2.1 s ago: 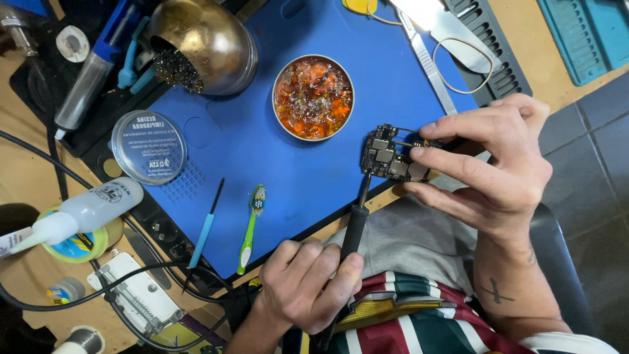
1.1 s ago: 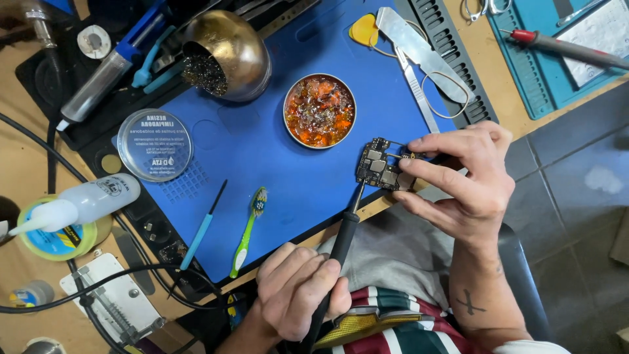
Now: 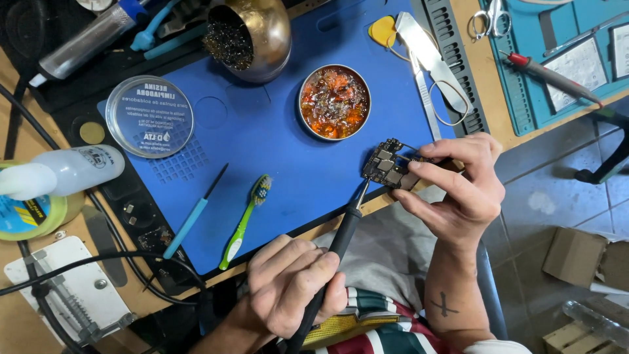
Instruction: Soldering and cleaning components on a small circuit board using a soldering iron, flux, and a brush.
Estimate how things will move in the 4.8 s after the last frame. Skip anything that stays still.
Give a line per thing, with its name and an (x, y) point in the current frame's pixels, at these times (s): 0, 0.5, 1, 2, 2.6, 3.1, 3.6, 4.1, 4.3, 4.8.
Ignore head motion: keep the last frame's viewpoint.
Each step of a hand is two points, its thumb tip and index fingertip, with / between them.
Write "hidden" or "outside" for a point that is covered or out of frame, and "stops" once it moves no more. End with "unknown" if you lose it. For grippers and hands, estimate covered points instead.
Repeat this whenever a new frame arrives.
right hand: (394, 188)/(414, 168) (395, 189)/(415, 169) (394, 188)/(414, 169) (394, 189)/(413, 169) (394, 189)/(412, 170) (394, 189)/(412, 170) (393, 190)/(412, 169) (394, 189)/(412, 170) (394, 188)/(411, 167) (394, 187)/(404, 157)

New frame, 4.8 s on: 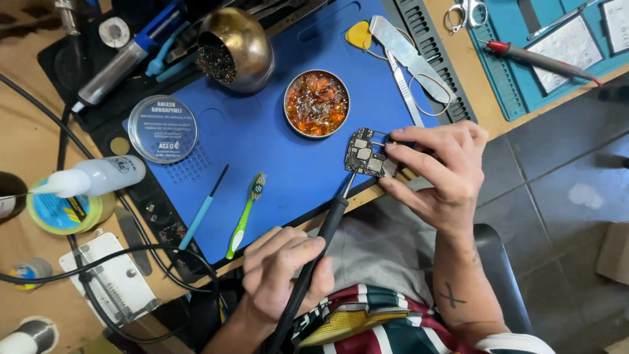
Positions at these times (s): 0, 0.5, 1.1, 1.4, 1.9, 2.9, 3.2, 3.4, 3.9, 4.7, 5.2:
black soldering iron: (323, 236) (278, 270) (283, 280) (329, 252) (335, 248) (319, 260) (325, 260) (331, 255) stops
small circuit board: (378, 155) (386, 160) (386, 161) (382, 158) (384, 158) (365, 159) (371, 159) (378, 162) stops
left hand: (327, 254)/(319, 242) (294, 293)/(278, 279) (296, 293)/(277, 284) (344, 263)/(323, 261) (348, 255)/(333, 259) (328, 255)/(319, 265) (341, 261)/(328, 262) (343, 256)/(330, 262) (343, 254)/(329, 258) (352, 256)/(337, 262) (348, 259)/(333, 266)
right hand: (378, 177)/(388, 149) (385, 176)/(389, 151) (375, 179)/(384, 131) (374, 175)/(376, 142) (381, 178)/(378, 144) (366, 174)/(368, 141) (369, 182)/(370, 145) stops

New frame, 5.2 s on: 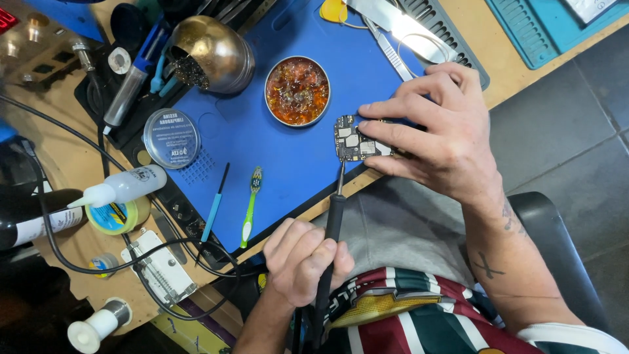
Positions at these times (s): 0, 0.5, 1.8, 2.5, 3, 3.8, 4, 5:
black soldering iron: (331, 236) (331, 240) (328, 238) (315, 229) (323, 230) stops
left hand: (344, 243)/(331, 249) (344, 244)/(331, 250) (337, 245)/(328, 251) (330, 238)/(320, 230) (334, 231)/(323, 231) (337, 227)/(329, 228) stops

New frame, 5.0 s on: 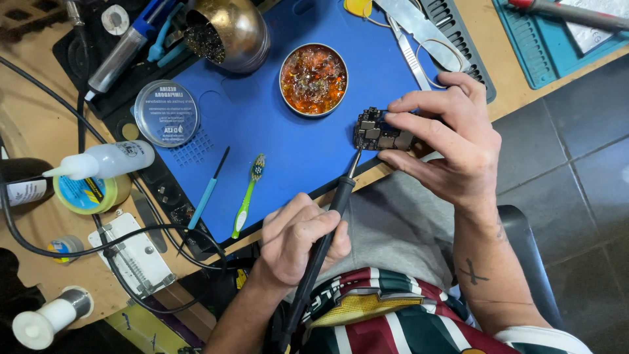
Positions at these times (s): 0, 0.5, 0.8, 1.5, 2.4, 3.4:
black soldering iron: (331, 220) (331, 219) (330, 219) (331, 221) (331, 219) (252, 208)
left hand: (345, 219)/(336, 219) (344, 218)/(333, 219) (343, 218)/(332, 218) (341, 217)/(334, 221) (342, 219)/(333, 221) (290, 217)/(266, 192)

